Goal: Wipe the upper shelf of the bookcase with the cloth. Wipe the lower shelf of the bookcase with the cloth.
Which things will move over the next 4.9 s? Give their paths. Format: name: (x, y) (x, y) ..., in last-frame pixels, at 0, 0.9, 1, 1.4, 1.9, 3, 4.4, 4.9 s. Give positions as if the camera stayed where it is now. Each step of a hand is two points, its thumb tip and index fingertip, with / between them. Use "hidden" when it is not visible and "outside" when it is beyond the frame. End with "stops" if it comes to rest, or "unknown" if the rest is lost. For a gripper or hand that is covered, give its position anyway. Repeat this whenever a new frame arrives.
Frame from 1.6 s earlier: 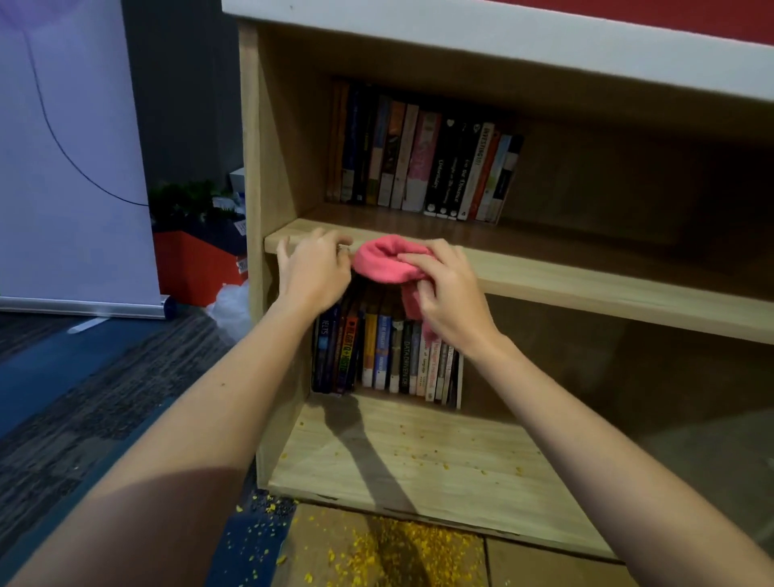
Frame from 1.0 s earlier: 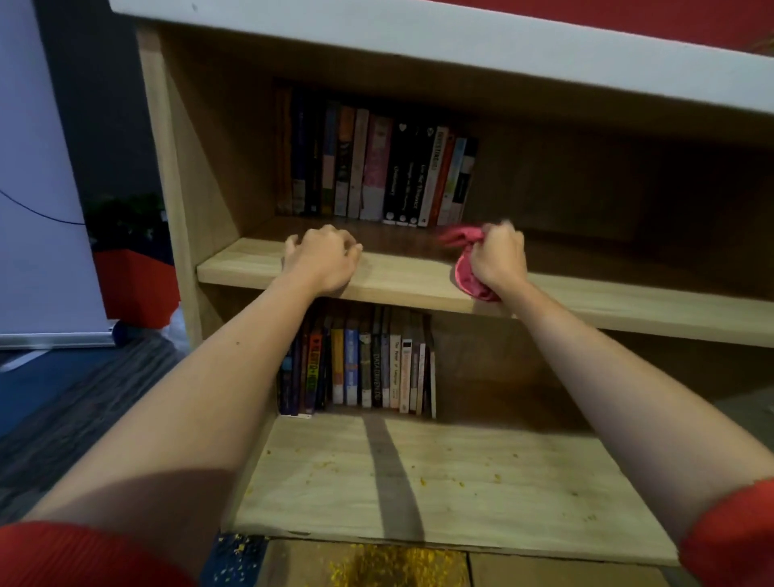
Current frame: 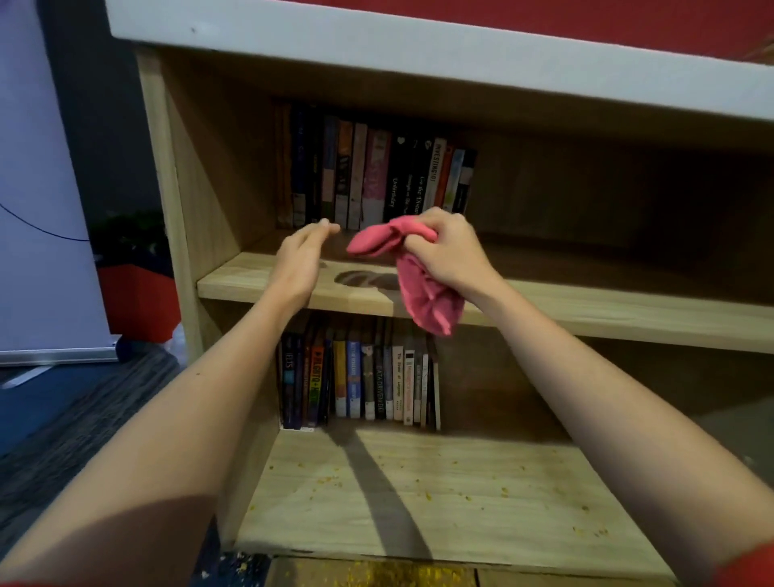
pink cloth: (411, 264) (306, 250) (318, 244) (370, 254) (436, 329) (463, 500) (377, 510) (396, 457)
left hand: (325, 221)/(344, 227) (319, 236)/(318, 247) (333, 231)/(326, 242) (391, 247)/(390, 245) (466, 304)/(486, 299) (463, 466)/(452, 462) (308, 516)/(309, 497) (328, 532)/(301, 484)
right hand: (405, 239)/(393, 234) (397, 260)/(403, 256) (397, 259)/(403, 254) (417, 260)/(417, 273) (522, 291)/(516, 291) (452, 517)/(455, 458) (370, 496)/(365, 480) (386, 444)/(387, 436)

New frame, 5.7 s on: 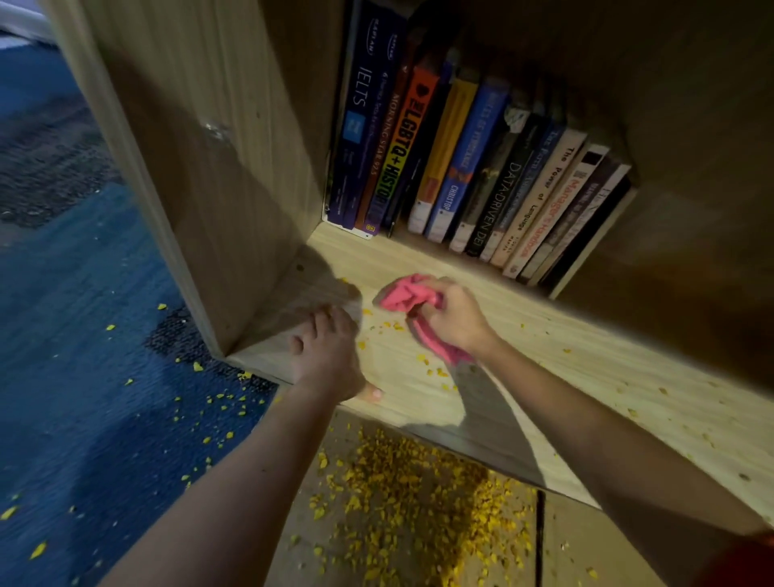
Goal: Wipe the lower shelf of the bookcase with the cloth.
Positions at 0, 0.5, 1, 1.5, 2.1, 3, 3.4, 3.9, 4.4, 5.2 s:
pink cloth: (415, 305) (395, 302) (381, 289) (339, 258) (313, 263) (307, 388) (274, 327) (348, 302) (367, 403) (504, 336)
left hand: (367, 369)/(333, 301) (378, 386)/(331, 301) (381, 396)/(329, 297) (381, 395)/(323, 299) (378, 392)/(325, 302) (212, 361)/(217, 309) (208, 358)/(221, 307) (217, 365)/(223, 311) (331, 408)/(316, 353) (402, 415)/(394, 366)
right hand: (428, 301)/(402, 294) (410, 305)/(375, 299) (395, 300)/(375, 278) (350, 266)/(340, 247) (321, 285)/(305, 258) (320, 385)/(289, 395) (290, 336)/(259, 319) (357, 316)/(336, 296) (380, 419)/(350, 390) (525, 351)/(511, 321)

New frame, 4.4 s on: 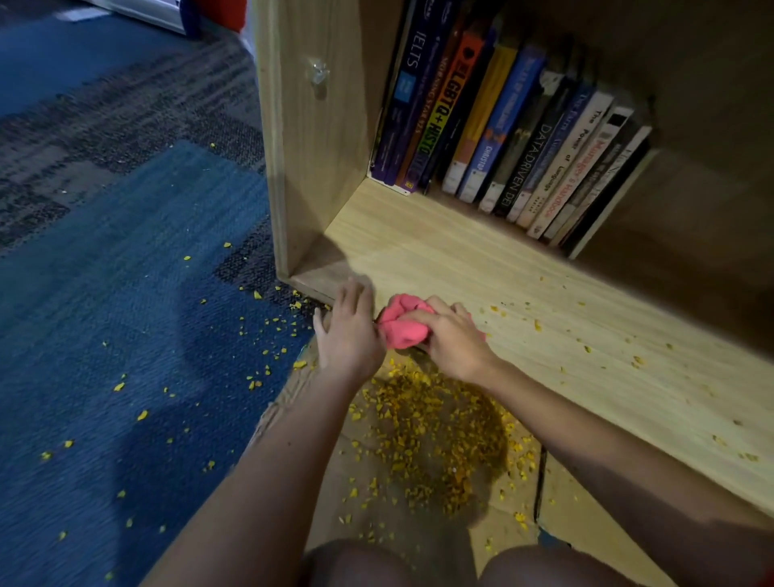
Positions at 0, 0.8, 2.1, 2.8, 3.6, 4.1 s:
pink cloth: (405, 322) (526, 280) (492, 363) (536, 367) (768, 459) (706, 436)
left hand: (376, 321)/(365, 278) (434, 334)/(429, 297) (430, 344)/(436, 304) (469, 365)/(489, 332) (614, 433)/(608, 396) (697, 474)/(653, 395)
right hand: (415, 336)/(391, 311) (544, 293)/(533, 268) (511, 384)/(489, 356) (553, 389)/(534, 360) outside/(769, 442) (719, 453)/(710, 433)

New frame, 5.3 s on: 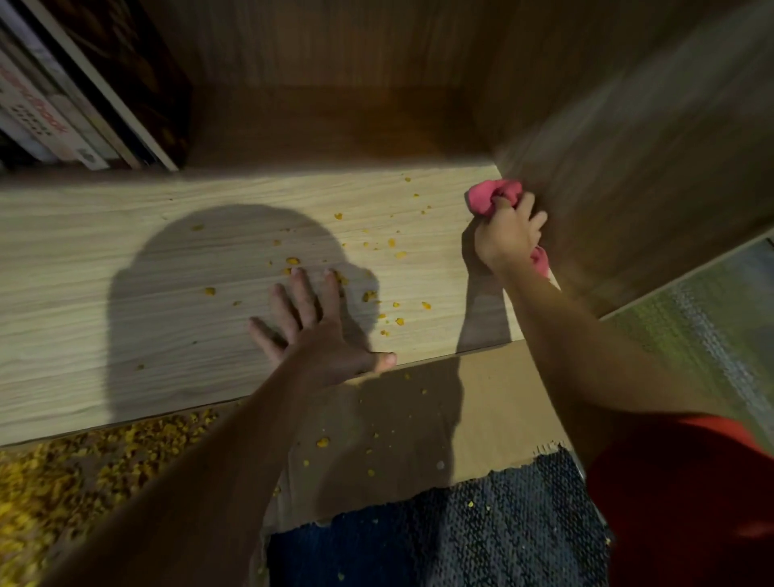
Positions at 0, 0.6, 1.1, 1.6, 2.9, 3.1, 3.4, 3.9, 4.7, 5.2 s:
pink cloth: (498, 200) (494, 182) (458, 170) (412, 151) (407, 223) (410, 208) (455, 171) (369, 260) (325, 287) (150, 359)
left hand: (398, 361)/(331, 269) (400, 362)/(330, 266) (401, 361)/(327, 265) (398, 361)/(328, 264) (394, 364)/(327, 266) (393, 363)/(326, 265) (394, 361)/(326, 264) (346, 351)/(330, 284) (93, 408)/(123, 381) (39, 472)/(74, 408)
right hand: (488, 218)/(495, 203) (489, 194)/(495, 176) (465, 176)/(454, 168) (425, 167)/(414, 150) (424, 235)/(411, 220) (429, 212)/(413, 192) (465, 186)/(465, 173) (382, 286)/(374, 254) (325, 327)/(324, 299) (153, 393)/(134, 353)

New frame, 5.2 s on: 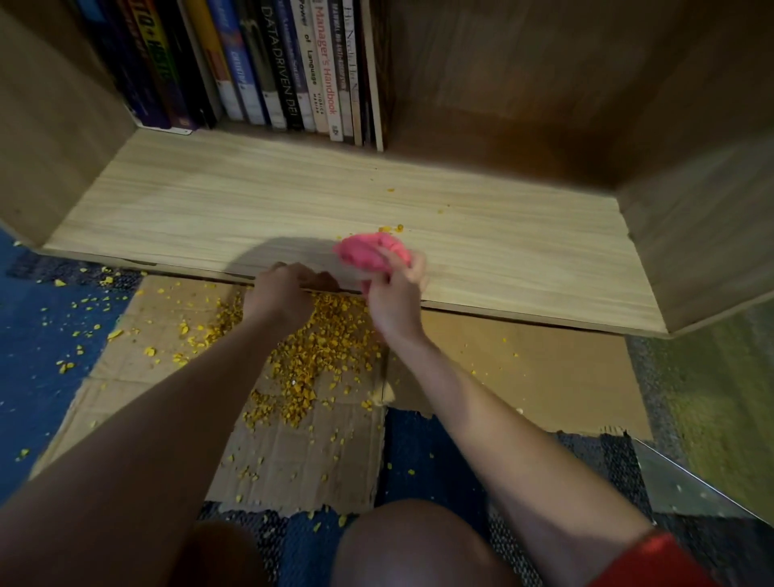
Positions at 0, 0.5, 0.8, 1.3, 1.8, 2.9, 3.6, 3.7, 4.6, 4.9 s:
pink cloth: (373, 252) (391, 216) (324, 270) (337, 283) (362, 242) (357, 197) (321, 297) (339, 282) (350, 291) (364, 306)
left hand: (299, 297)/(315, 272) (292, 303)/(285, 253) (269, 301)/(284, 249) (268, 307)/(282, 250) (315, 267)/(311, 249) (366, 268)/(307, 212) (286, 305)/(280, 297) (284, 301)/(278, 293) (323, 305)/(326, 260) (326, 301)/(333, 266)
right hand: (370, 271)/(362, 246) (394, 237)/(389, 225) (339, 274)/(317, 273) (358, 297)/(341, 276) (383, 246)/(360, 229) (365, 199)/(353, 202) (342, 302)/(318, 291) (353, 294)/(329, 283) (370, 297)/(348, 290) (380, 311)/(358, 311)

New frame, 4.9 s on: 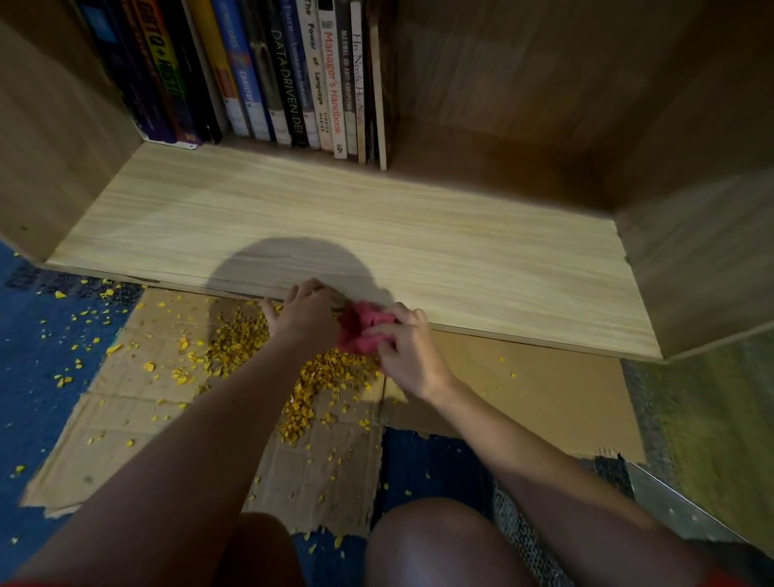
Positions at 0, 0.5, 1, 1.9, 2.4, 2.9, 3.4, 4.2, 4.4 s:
pink cloth: (365, 328) (482, 283) (587, 266) (527, 150) (446, 139) (433, 157) (445, 155) (420, 137) (411, 148)
left hand: (327, 322)/(335, 286) (418, 309)/(425, 284) (473, 258)/(464, 239) (487, 211)/(464, 189) (480, 205)/(461, 187) (477, 209)/(461, 188) (424, 201)/(415, 184) (423, 195)/(407, 175) (421, 193)/(404, 168)
right hand: (381, 334)/(359, 333) (498, 297)/(488, 270) (577, 289)/(610, 274) (523, 156)/(532, 150) (454, 137)/(441, 134) (445, 155)/(433, 147) (455, 164)/(447, 148) (424, 140)/(414, 134) (420, 151)/(410, 144)

